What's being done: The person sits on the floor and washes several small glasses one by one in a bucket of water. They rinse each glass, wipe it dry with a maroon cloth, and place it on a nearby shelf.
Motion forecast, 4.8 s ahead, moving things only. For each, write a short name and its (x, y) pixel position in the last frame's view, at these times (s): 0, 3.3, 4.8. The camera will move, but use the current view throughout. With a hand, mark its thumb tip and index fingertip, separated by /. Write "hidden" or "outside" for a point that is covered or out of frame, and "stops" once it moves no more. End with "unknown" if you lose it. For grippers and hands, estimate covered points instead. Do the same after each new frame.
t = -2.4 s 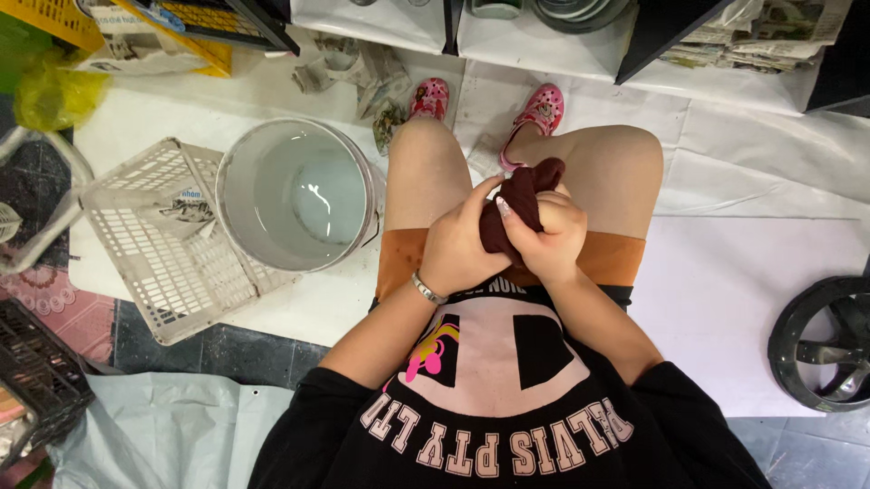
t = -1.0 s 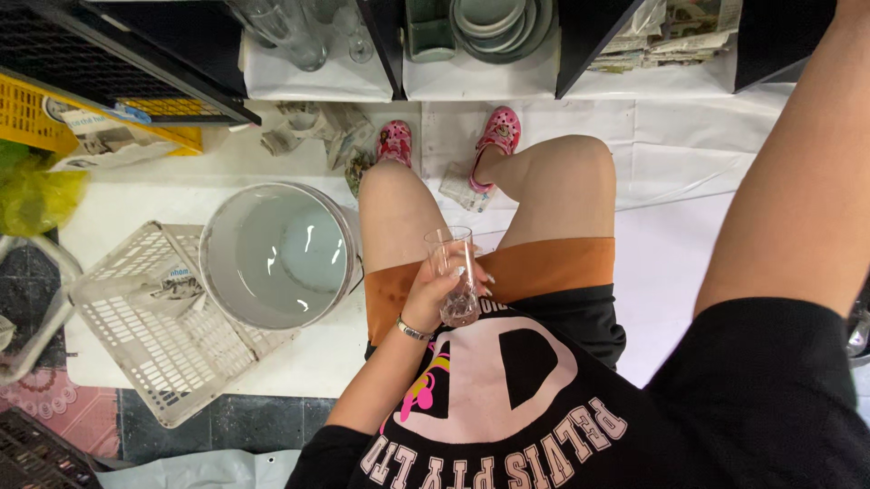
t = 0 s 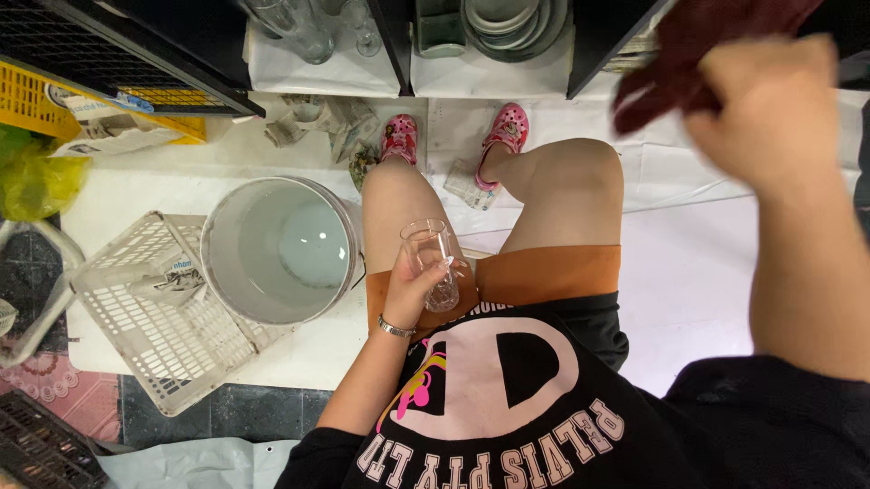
maroon cloth: (693, 52) (437, 47) (458, 99)
left hand: (444, 265)/(436, 233) (450, 219)/(442, 199) (425, 218)/(429, 209)
right hand: (679, 113)/(704, 98) (541, 83)/(546, 75) (491, 113)/(503, 102)

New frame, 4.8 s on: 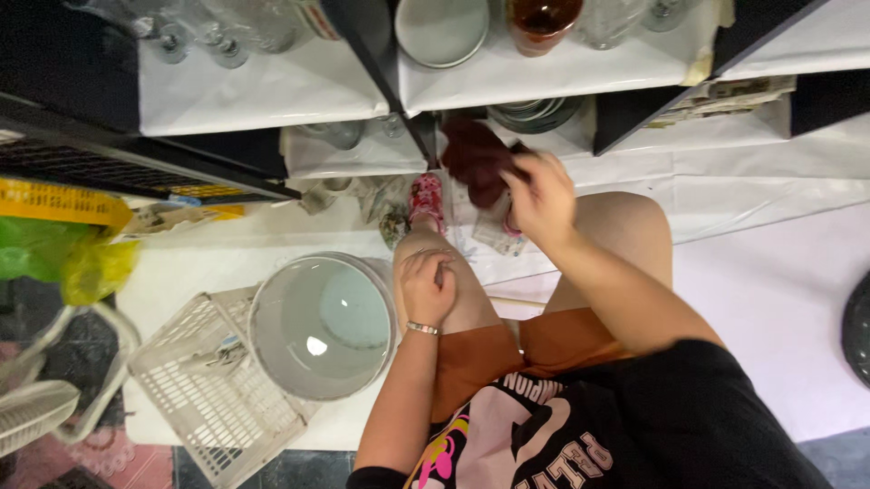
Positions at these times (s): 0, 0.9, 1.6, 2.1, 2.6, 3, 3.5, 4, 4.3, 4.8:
maroon cloth: (478, 158) (811, 17) (847, 31) (847, 31) (847, 31) hidden hidden hidden hidden hidden
small flared stemmed glass: (665, 14) (665, 14) (689, 25) (708, 34) (653, 196) (442, 307) (416, 317) (404, 322) (364, 304) hidden
left hand: (444, 266)/(448, 259) (450, 264)/(454, 258) (453, 267)/(457, 261) (452, 265)/(456, 259) (451, 277)/(452, 263) (322, 358)/(288, 372) (323, 389)/(314, 391) stops
right hand: (511, 170)/(522, 160) (835, 21)/(862, 8) (706, 25)/(726, 28) (692, 41)/(723, 26) (660, 199)/(697, 205) (449, 310)/(431, 266) (348, 330)/(338, 329) (404, 329)/(395, 322) (359, 318)/(362, 302) (404, 323)/(404, 317)

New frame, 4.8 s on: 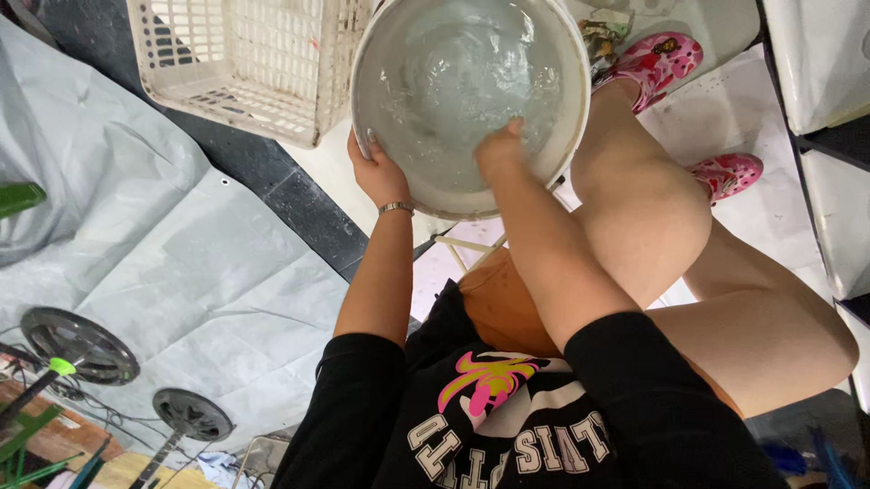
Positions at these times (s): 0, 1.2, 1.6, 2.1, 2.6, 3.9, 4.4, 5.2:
right hand: (487, 155)/(488, 147) (509, 94)/(508, 84) (464, 123)/(454, 106) (473, 158)/(468, 148) (506, 131)/(510, 122) (508, 127)/(508, 121) (511, 95)/(512, 75) (510, 129)/(506, 115)

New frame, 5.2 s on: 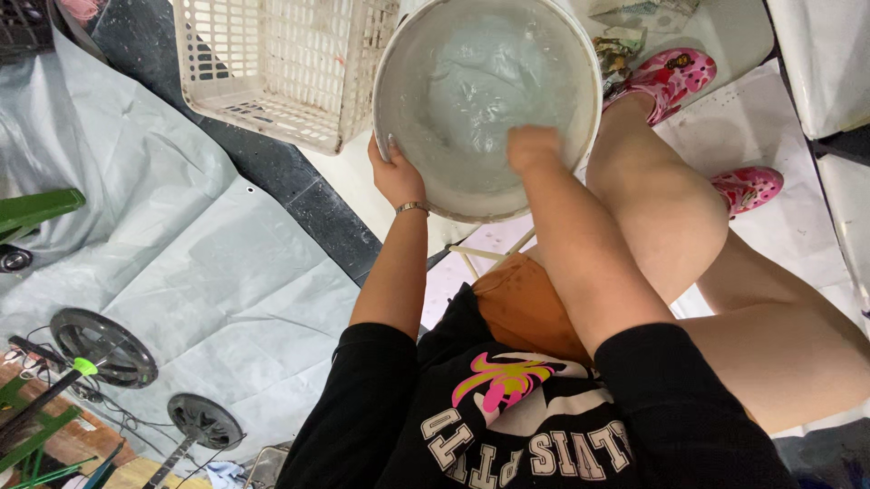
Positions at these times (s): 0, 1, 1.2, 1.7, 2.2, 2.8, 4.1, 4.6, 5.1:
small flared stemmed glass: hidden hidden hidden (597, 210) (504, 158) (515, 169) (353, 236) (387, 212) (462, 107)
left hand: (390, 141)/(376, 130) (398, 120)/(384, 107) (401, 119)/(383, 106) (402, 116)/(385, 101) (413, 120)/(392, 109) (492, 212)/(456, 162) (309, 292)/(299, 255) (382, 193)/(371, 184) (415, 100)/(424, 94)
right hand: (520, 150)/(516, 137) (569, 157)/(552, 122) (562, 185)/(574, 170) (579, 218)/(601, 191) (497, 178)/(515, 139) (516, 174)/(496, 161) (512, 239)/(490, 171) (562, 284)/(559, 251) (607, 416)/(611, 382)

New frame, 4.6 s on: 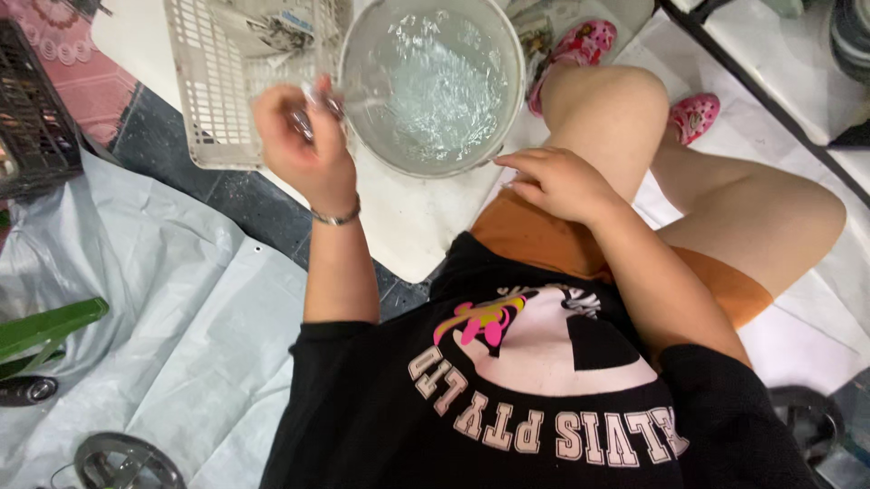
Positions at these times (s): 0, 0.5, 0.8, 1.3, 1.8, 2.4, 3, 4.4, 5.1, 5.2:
maroon cloth: hidden hidden outside outside outside outside outside (671, 279) outside outside
small flared stemmed glass: (324, 111) (398, 96) (393, 102) (428, 82) (430, 71) (630, 90) (724, 213) (687, 232) (700, 216) (705, 217)
left hand: (314, 93)/(305, 88) (358, 96)/(367, 95) (360, 96)/(366, 96) (397, 75)/(410, 82) (397, 60)/(408, 65) (590, 71)/(591, 63) (704, 188)/(704, 179) (718, 234)/(719, 220) (664, 165)/(666, 194) (669, 167)/(671, 195)
right hand: (513, 187)/(498, 159) (543, 213)/(526, 172) (590, 134)/(586, 94) outside outside outside outside (695, 235)/(679, 218) outside (860, 312)/outside

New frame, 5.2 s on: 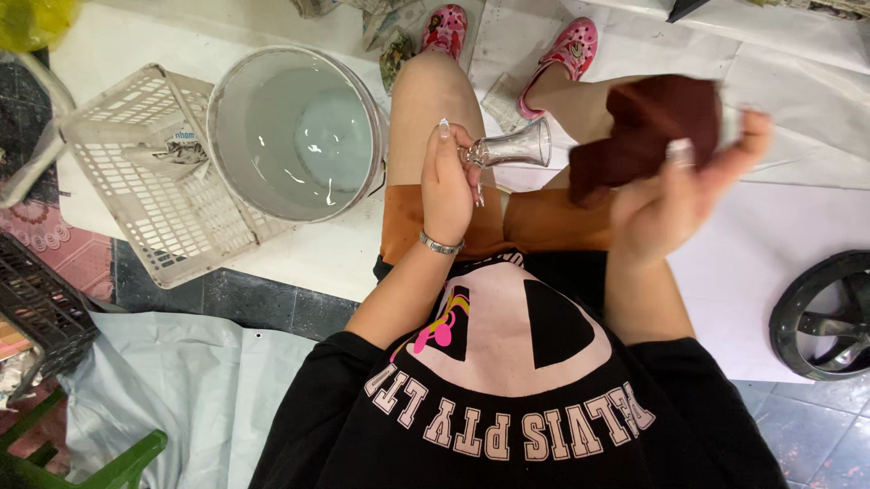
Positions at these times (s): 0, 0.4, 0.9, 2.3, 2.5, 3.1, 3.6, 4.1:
maroon cloth: (650, 133) (527, 163) (531, 156) (520, 184) (536, 164) (550, 145) (541, 160) (545, 159)
small flared stemmed glass: (506, 148) (495, 152) (512, 157) (523, 160) (525, 154) (522, 136) (536, 146) (563, 111)
left hand: (440, 131)/(470, 147) (428, 134)/(451, 140) (452, 131)/(456, 131) (521, 89)/(491, 99) (494, 81)/(473, 97) (462, 90)/(468, 108) (473, 117)/(498, 130) (555, 184)/(562, 142)
right hand: (669, 155)/(742, 112) (561, 177)/(586, 128) (562, 193)/(583, 144) (589, 180)/(577, 95) (580, 184)/(619, 95) (569, 162)/(637, 112) (520, 167)/(538, 125) (561, 116)/(574, 83)

